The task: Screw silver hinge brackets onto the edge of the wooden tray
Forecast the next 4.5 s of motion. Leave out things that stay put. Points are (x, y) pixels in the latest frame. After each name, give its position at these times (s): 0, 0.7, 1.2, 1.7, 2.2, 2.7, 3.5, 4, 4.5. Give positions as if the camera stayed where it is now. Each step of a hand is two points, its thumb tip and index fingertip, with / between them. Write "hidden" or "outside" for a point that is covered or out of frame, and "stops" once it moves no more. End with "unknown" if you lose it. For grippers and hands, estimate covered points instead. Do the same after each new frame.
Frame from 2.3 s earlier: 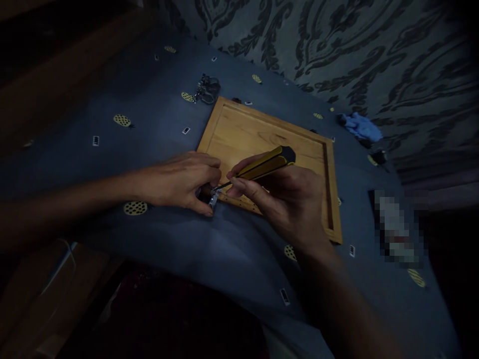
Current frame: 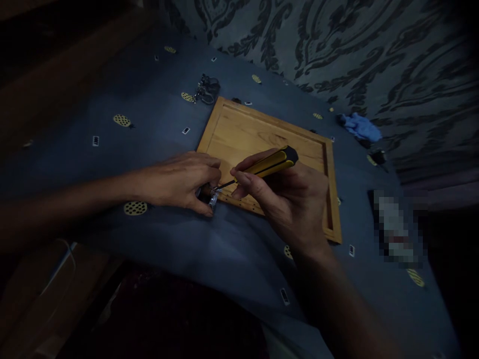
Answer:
yellow and black screwdriver: (260, 168) (259, 167) (327, 154) (280, 163) (271, 166) (262, 165) (243, 157) (237, 146) (237, 146)
right hand: (227, 173)/(232, 176) (227, 167)/(235, 176) (288, 146)/(277, 163) (248, 159)/(248, 168) (242, 164)/(241, 170) (234, 166)/(232, 175) (248, 157)/(231, 150) (226, 126)/(215, 124) (191, 107)/(196, 97)

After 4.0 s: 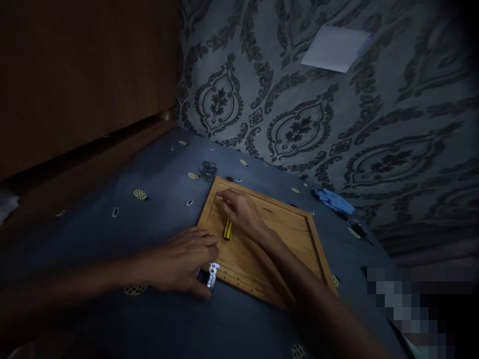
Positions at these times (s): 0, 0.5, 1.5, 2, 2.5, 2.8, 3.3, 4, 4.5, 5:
small screw: hidden hidden hidden (234, 238) (232, 255) (228, 260) (212, 266) stops
left hand: (211, 299)/(204, 271) (212, 299)/(205, 270) (205, 279)/(205, 271) unknown
right hand: (222, 201)/(213, 197) (194, 181)/(199, 174) (212, 210)/(211, 211) (234, 244)/(230, 237) (233, 255)/(231, 257) (228, 262)/(229, 254) (216, 270)/(213, 264) (217, 272)/(207, 260) (216, 279)/(205, 270) (217, 277)/(211, 269)

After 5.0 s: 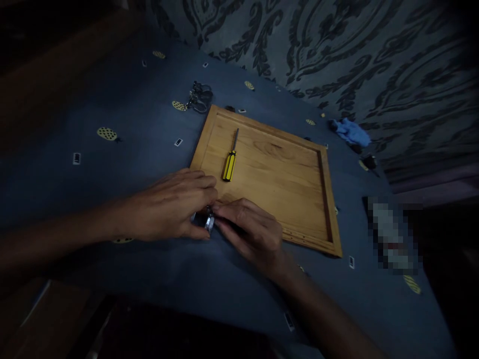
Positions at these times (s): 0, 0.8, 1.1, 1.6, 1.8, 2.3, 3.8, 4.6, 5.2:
yellow and black screwdriver: (231, 159) (231, 159) (231, 159) (231, 159) (232, 160) (342, 163) (273, 201) (269, 201) (269, 203)
left hand: (207, 234)/(204, 217) (207, 232)/(203, 216) (209, 232)/(203, 216) (205, 232)/(202, 217) (205, 233)/(202, 217) (204, 233)/(202, 216) (204, 232)/(204, 216) (211, 231)/(208, 214) (208, 239)/(215, 210)
right hand: (216, 219)/(209, 212) (216, 218)/(205, 212) (215, 219)/(205, 211) (238, 178)/(219, 166) (233, 173)/(217, 169) (346, 158)/(345, 159) (246, 202)/(277, 195) (243, 203)/(247, 196) (246, 207)/(247, 202)

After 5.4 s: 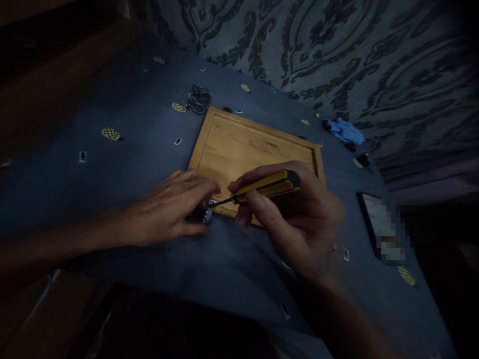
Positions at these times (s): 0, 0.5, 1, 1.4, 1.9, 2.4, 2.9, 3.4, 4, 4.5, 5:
yellow and black screwdriver: (259, 188) (262, 188) (262, 189) (261, 189) (261, 190) (262, 190) (255, 189) (254, 187) (251, 188) (284, 184) (264, 186)
left hand: (207, 225)/(217, 202) (207, 223)/(216, 204) (209, 224)/(209, 209) (209, 225)/(210, 209) (207, 225)/(210, 212) (209, 226)/(210, 211) (209, 225)/(211, 210) (208, 224)/(209, 212) stops
right hand: (240, 190)/(242, 186) (242, 190)/(244, 186) (241, 190)/(242, 187) (240, 191)/(242, 189) (239, 192)/(241, 188) (241, 192)/(240, 189) (238, 196)/(234, 181) (239, 195)/(231, 173) (236, 196)/(229, 172) (252, 191)/(267, 174) (247, 188)/(255, 183)

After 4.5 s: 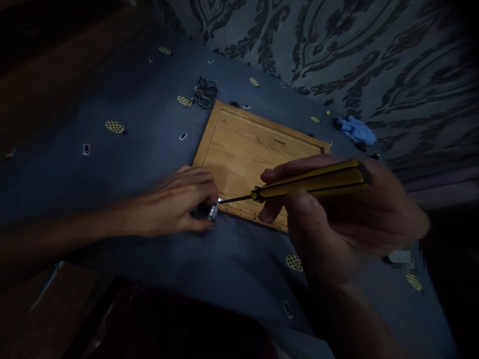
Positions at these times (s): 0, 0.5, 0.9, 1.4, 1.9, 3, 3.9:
yellow and black screwdriver: (303, 183) (278, 185) (273, 187) (268, 192) (294, 190) (268, 186) (281, 186)
right hand: (265, 189)/(284, 171) (258, 186)/(269, 181) (249, 191)/(264, 186) (241, 202)/(249, 185) (261, 187)/(290, 182) (244, 190)/(252, 187) (255, 182)/(281, 189)

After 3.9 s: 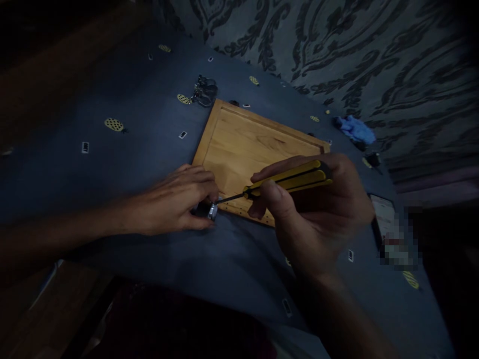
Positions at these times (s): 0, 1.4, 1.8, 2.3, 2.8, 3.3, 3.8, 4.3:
yellow and black screwdriver: (281, 182) (296, 180) (279, 181) (273, 182) (263, 183) (262, 186) (283, 186) (275, 188)
right hand: (256, 179)/(282, 186) (256, 176)/(292, 180) (248, 181)/(272, 190) (245, 184)/(265, 188) (230, 194)/(242, 202) (221, 197)/(246, 206) (247, 183)/(257, 193) (238, 186)/(252, 201)

